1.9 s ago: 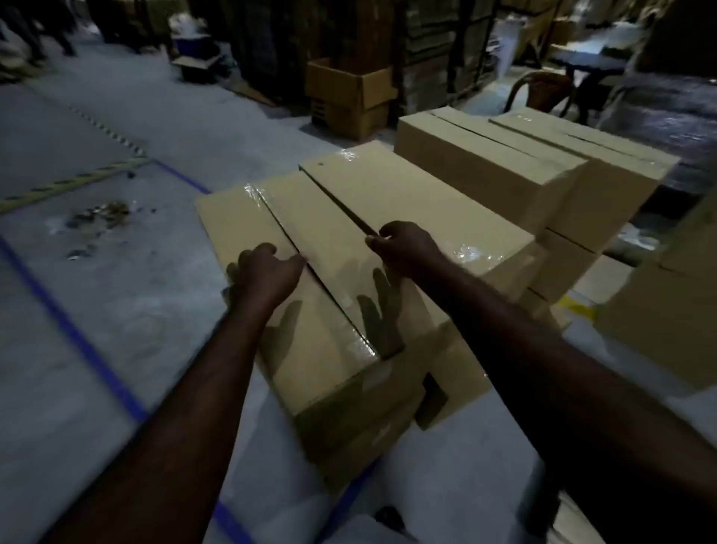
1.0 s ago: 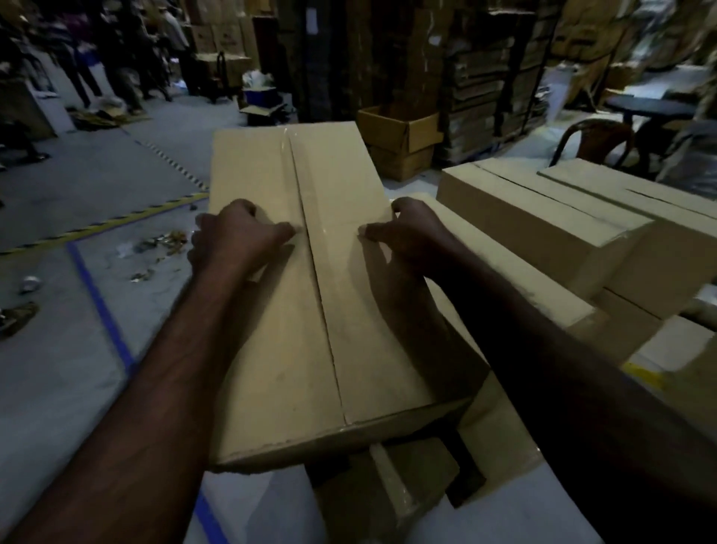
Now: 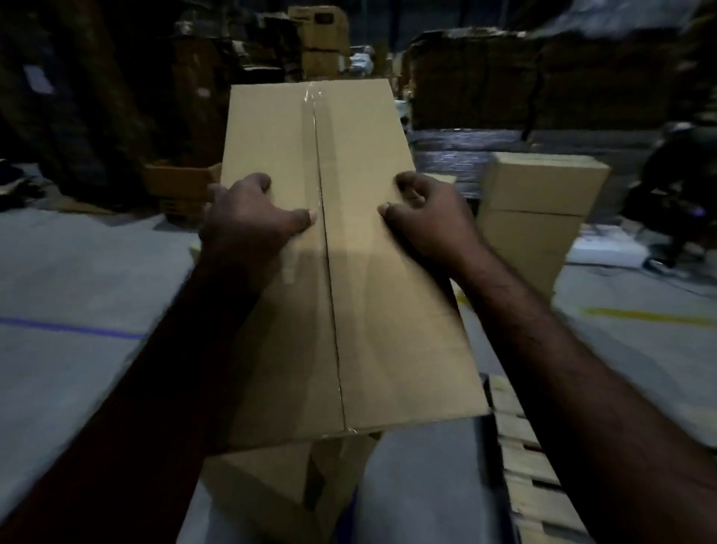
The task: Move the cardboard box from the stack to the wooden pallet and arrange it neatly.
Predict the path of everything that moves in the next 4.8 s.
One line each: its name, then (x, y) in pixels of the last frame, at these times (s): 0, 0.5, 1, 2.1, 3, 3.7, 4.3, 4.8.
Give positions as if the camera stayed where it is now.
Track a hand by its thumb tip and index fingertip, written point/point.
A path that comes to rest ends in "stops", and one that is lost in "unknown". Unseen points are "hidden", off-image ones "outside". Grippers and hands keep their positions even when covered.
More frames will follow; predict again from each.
cardboard box with taped center seam: (330, 258) (574, 345) outside outside outside outside outside outside
left hand: (318, 207)/(267, 179) (713, 329)/(618, 259) outside outside outside outside outside outside
right hand: (383, 205)/(398, 174) outside outside outside outside outside outside outside

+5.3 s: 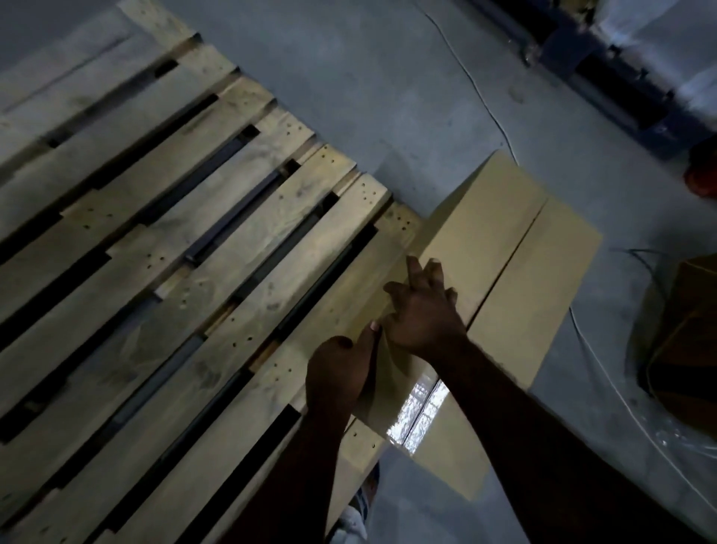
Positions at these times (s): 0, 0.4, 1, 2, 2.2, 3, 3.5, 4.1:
left hand: (371, 319)/(358, 362) (370, 322)/(354, 364) (380, 325)/(370, 305) (392, 369)/(389, 320) outside/(234, 444) unknown
right hand: (379, 323)/(385, 287) (375, 319)/(386, 284) (481, 357)/(534, 376) (467, 383)/(504, 362) outside/(373, 478) unknown

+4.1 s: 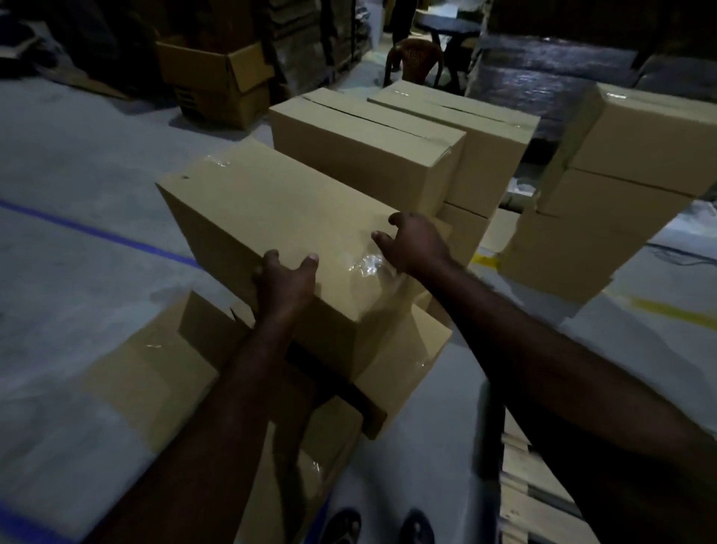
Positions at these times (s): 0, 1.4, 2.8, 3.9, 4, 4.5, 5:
cardboard box with tape patches and small mark: (297, 236) (351, 217) outside outside outside outside outside
left hand: (312, 251)/(274, 246) (307, 128)/(261, 111) outside outside outside outside outside
right hand: (370, 231)/(389, 219) (352, 113)/(375, 92) outside outside outside outside outside

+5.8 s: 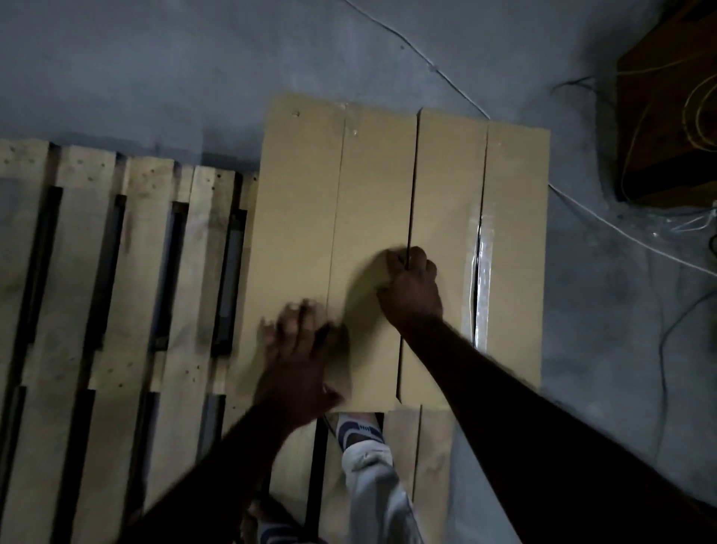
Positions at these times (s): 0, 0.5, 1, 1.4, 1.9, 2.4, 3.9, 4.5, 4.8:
cardboard box with tape patches and small mark: (332, 252) (330, 254) (333, 255) (331, 254) (334, 257) (333, 253) (335, 271) stops
left hand: (342, 406)/(336, 324) (375, 414)/(397, 359) (384, 403)/(398, 354) (388, 403)/(391, 357) (404, 403)/(397, 347) (296, 293)/(257, 271) unknown
right hand: (382, 289)/(391, 255) (402, 322)/(398, 298) (412, 351)/(411, 315) (404, 350)/(407, 320) (407, 346)/(411, 336) (381, 325)/(404, 277) unknown

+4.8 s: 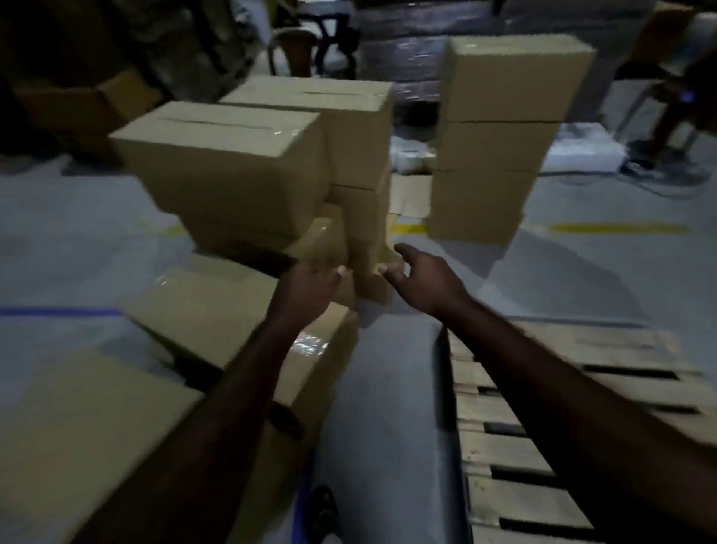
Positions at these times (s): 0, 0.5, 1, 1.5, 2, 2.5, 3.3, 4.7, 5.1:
plain cardboard box with black side marking: (235, 325) (235, 325) (250, 337) (252, 327) (294, 340) (413, 398) (652, 413) outside outside
left hand: (344, 267)/(334, 277) (193, 298)/(182, 305) (202, 324)/(168, 340) (216, 313)/(177, 328) (257, 330)/(234, 327) (376, 366)/(359, 358) (668, 352)/(648, 313) outside outside
right hand: (381, 265)/(396, 245) (229, 276)/(248, 266) (246, 292)/(260, 278) (247, 280)/(255, 263) (301, 291)/(310, 273) (440, 349)/(461, 328) outside outside outside

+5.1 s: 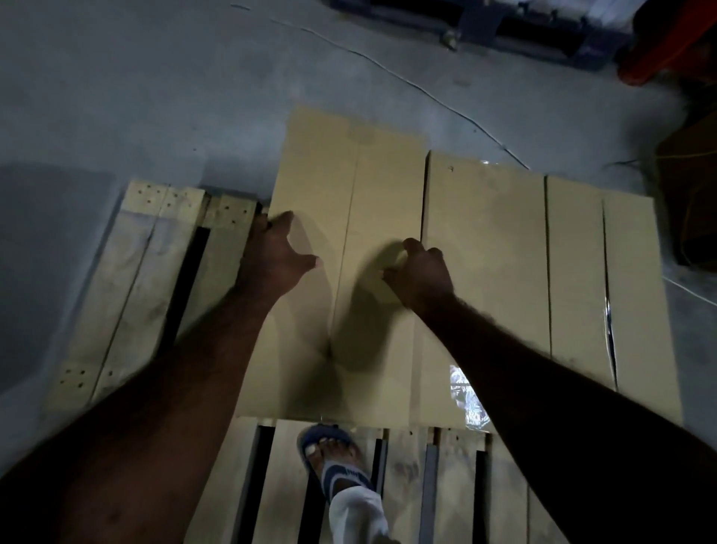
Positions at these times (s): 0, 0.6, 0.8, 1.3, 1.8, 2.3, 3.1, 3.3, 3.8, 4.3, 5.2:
plain cardboard box with black side marking: (339, 269) (343, 274) (342, 270) (341, 271) (341, 271) (341, 271) (341, 271) (342, 285) (342, 285) (342, 285) hidden
left hand: (321, 259)/(286, 214) (324, 268)/(295, 228) (323, 268)/(296, 233) (372, 435)/(387, 353) (405, 429)/(402, 363) (407, 428)/(417, 368) (404, 426)/(414, 364) (390, 422)/(402, 363) unknown
right hand: (383, 273)/(405, 247) (390, 282)/(406, 258) (390, 280)/(407, 261) (401, 308)/(418, 282) (403, 314)/(418, 281) (395, 325)/(414, 291) (394, 336)/(404, 304) (404, 345)/(415, 313) unknown

